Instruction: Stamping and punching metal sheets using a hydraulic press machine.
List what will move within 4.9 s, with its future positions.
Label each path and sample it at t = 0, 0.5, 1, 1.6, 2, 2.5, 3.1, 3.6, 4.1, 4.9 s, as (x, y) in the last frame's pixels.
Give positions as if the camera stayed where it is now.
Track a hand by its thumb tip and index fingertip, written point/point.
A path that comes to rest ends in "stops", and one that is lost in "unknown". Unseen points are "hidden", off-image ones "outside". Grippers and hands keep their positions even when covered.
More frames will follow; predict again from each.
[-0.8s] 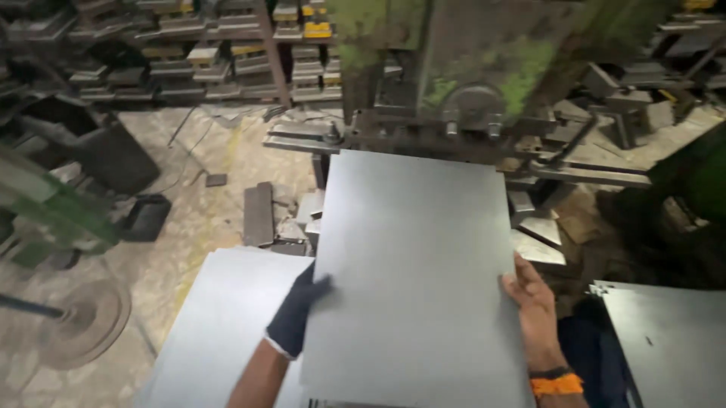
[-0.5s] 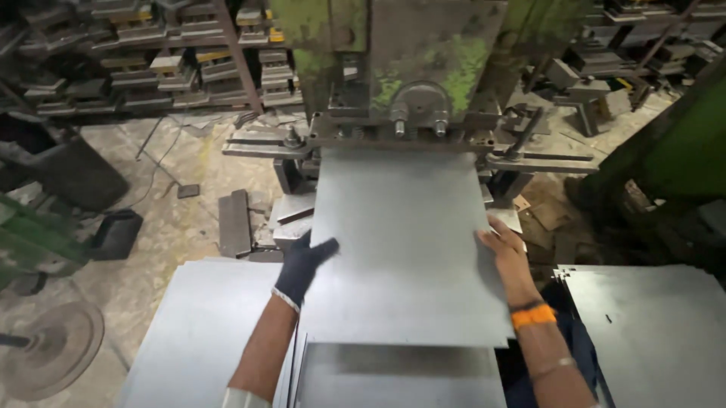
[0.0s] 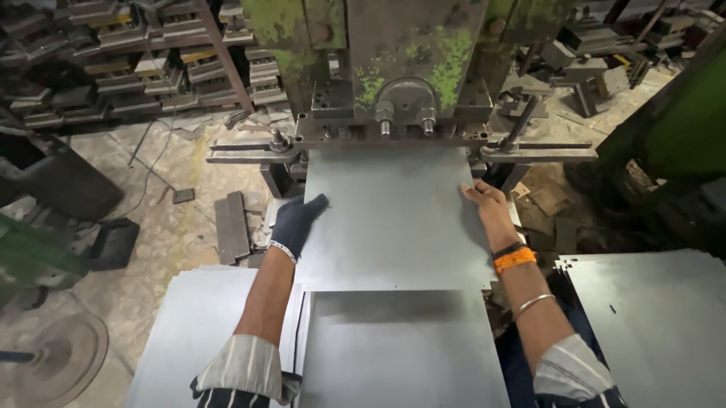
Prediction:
grey metal sheet: (392, 207) (393, 215) (392, 219) (400, 245) (394, 316) (388, 293) stops
grey metal sheet: (213, 346) (213, 346) (213, 346) (213, 346) (213, 346) (213, 346) (204, 362) (189, 359) (196, 319) (392, 227)
left hand: (335, 198)/(317, 203) (329, 199)/(317, 201) (329, 197)/(317, 200) (336, 239)/(316, 219) (293, 293)/(295, 293) (166, 328)/(119, 347) (176, 332)/(126, 343) (114, 320)/(105, 338) (93, 286)/(103, 310) (334, 223)/(322, 220)
right hand: (462, 184)/(463, 185) (462, 189)/(462, 189) (460, 189)/(462, 195) (476, 232)/(479, 212) (462, 287)/(472, 270) (260, 316)/(251, 302) (258, 344)/(257, 338) (253, 350)/(247, 335) (248, 339)/(258, 312) (460, 211)/(464, 199)

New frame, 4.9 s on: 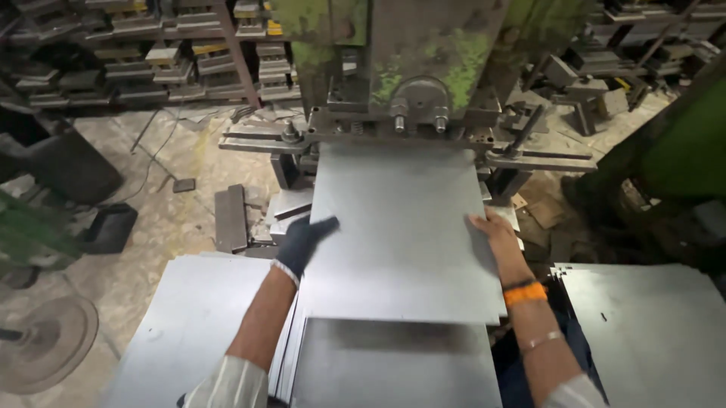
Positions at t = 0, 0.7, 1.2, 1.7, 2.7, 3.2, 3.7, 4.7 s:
grey metal sheet: (399, 227) (397, 206) (395, 209) (398, 220) (359, 293) stops
grey metal sheet: (202, 334) (202, 334) (202, 334) (202, 334) (190, 355) (171, 339) (343, 277) (394, 208)
left hand: (342, 218)/(329, 215) (339, 189)/(325, 190) (337, 188)/(325, 190) (344, 197)/(325, 187) (143, 321)/(102, 349) (85, 305)/(79, 327) (243, 257)/(256, 244) (333, 192)/(320, 190)
right hand: (468, 214)/(472, 204) (462, 187)/(467, 190) (457, 187)/(463, 190) (466, 206)/(468, 189) (244, 315)/(236, 298) (255, 315)/(248, 305) (410, 285)/(419, 260) (458, 190)/(463, 188)

